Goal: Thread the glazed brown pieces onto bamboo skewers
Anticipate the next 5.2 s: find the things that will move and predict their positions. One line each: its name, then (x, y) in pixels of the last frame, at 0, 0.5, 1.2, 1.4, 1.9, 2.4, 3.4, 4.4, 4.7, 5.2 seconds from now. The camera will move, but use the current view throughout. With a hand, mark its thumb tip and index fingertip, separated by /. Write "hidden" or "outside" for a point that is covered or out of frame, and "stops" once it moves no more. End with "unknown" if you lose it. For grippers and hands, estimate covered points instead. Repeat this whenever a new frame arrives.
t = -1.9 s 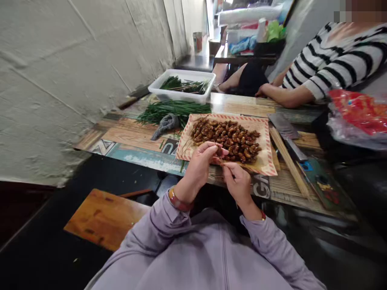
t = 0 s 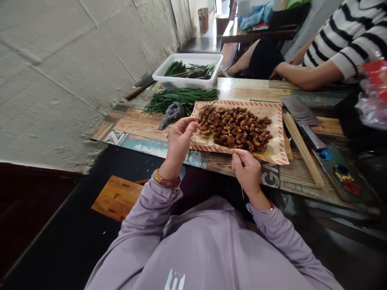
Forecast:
bamboo skewer: (233, 155) (233, 154) (229, 153) (228, 153) (228, 153) (225, 154) stops
glazed brown piece: (231, 143) (231, 143) (227, 143) (226, 143) (226, 143) (222, 145) stops
left hand: (197, 122)/(198, 120) (207, 133)/(207, 133) (213, 123)/(212, 121) (217, 125)/(218, 120) (214, 124)/(212, 121) (209, 120)/(206, 121) (211, 122)/(206, 123) stops
right hand: (234, 155)/(231, 151) (233, 155)/(230, 153) (231, 158)/(227, 154) (231, 158)/(226, 154) (230, 158)/(226, 155) (228, 159)/(223, 154) stops

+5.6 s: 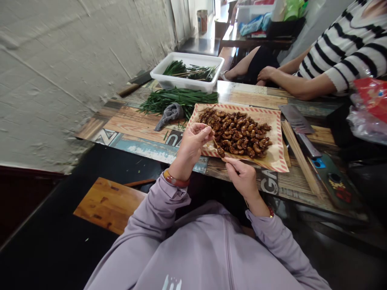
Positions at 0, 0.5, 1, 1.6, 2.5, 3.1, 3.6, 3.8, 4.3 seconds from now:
glazed brown piece: (212, 133) (212, 134) (212, 133) (212, 134) (215, 139) (218, 141) (216, 138) (216, 138) (218, 141)
left hand: (214, 128)/(205, 129) (215, 129)/(206, 129) (213, 128)/(206, 129) (214, 129)/(206, 128) (217, 133)/(211, 132) (220, 137)/(213, 135) (215, 131)/(218, 136) (217, 133)/(218, 133) (219, 136)/(219, 133)

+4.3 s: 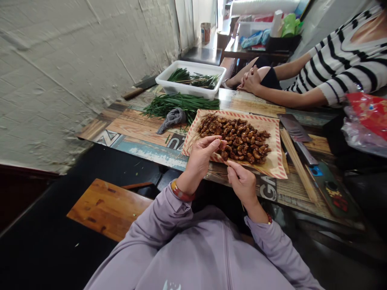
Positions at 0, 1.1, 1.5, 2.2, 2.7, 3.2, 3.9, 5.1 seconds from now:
glazed brown piece: (221, 146) (222, 147) (223, 147) (224, 146) (226, 147) (228, 151) (230, 154) (228, 146)
left hand: (221, 141)/(221, 138) (222, 140)/(223, 140) (224, 141)/(224, 141) (224, 140)/(225, 140) (230, 152)/(225, 144) (229, 150)/(226, 145) (231, 153)/(227, 147) (228, 142)/(230, 142)

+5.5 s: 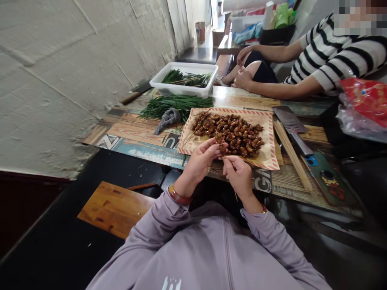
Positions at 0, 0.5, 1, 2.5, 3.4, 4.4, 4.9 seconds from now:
glazed brown piece: hidden hidden hidden (216, 155) (226, 149) (223, 150) (223, 150)
glazed brown piece: (222, 147) (222, 150) (221, 150) (211, 147) hidden hidden hidden
left hand: (218, 145)/(219, 141) (220, 148)/(225, 148) (221, 148)/(223, 149) (209, 140)/(212, 139) (198, 132)/(199, 132) (199, 136)/(199, 137) (205, 130)/(206, 126)

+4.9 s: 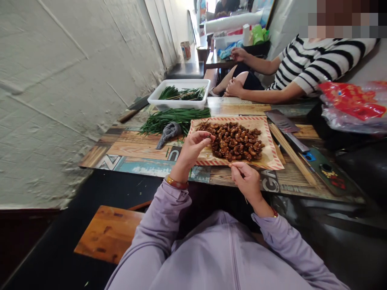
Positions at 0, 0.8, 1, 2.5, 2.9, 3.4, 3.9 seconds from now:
glazed brown piece: (229, 156) (227, 158) (225, 159) (225, 161) (222, 162) stops
glazed brown piece: (211, 140) (213, 140) (211, 141) (207, 147) (204, 143) stops
left hand: (212, 139)/(211, 136) (213, 139)/(212, 136) (211, 142)/(212, 136) (208, 148)/(206, 143) (204, 138)/(202, 142) stops
right hand: (232, 168)/(230, 167) (231, 169)/(228, 169) (229, 169)/(226, 170) (231, 171)/(226, 170) (229, 172)/(224, 171) stops

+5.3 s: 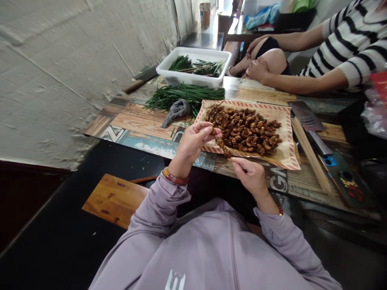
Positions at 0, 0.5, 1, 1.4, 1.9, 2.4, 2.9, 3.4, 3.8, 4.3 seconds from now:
bamboo skewer: (231, 160) (230, 159) (231, 158) (237, 156) (238, 156) (240, 157) (236, 158) (238, 158) (236, 160) (235, 160)
glazed brown piece: (227, 152) (227, 151) (228, 150) hidden hidden hidden (234, 152) stops
glazed brown piece: (213, 131) (215, 133) (218, 131) (233, 141) (237, 143) (241, 147) (233, 132) (236, 136) (224, 122) (222, 122)
left hand: (215, 127)/(212, 127) (217, 129)/(214, 128) (218, 128)/(216, 124) (237, 145)/(236, 142) (239, 140)/(238, 141) (244, 145)/(245, 147) (233, 131)/(236, 131) (238, 135)/(241, 135) (224, 122)/(228, 120) (224, 124)/(222, 120)
right hand: (234, 164)/(228, 161) (234, 163)/(227, 160) (235, 162)/(229, 160) (239, 159)/(234, 157) (239, 160)/(234, 158) (242, 160)/(236, 161) (239, 161)/(233, 160) (241, 161)/(235, 161) (239, 162)/(233, 162) (238, 162)/(232, 162)

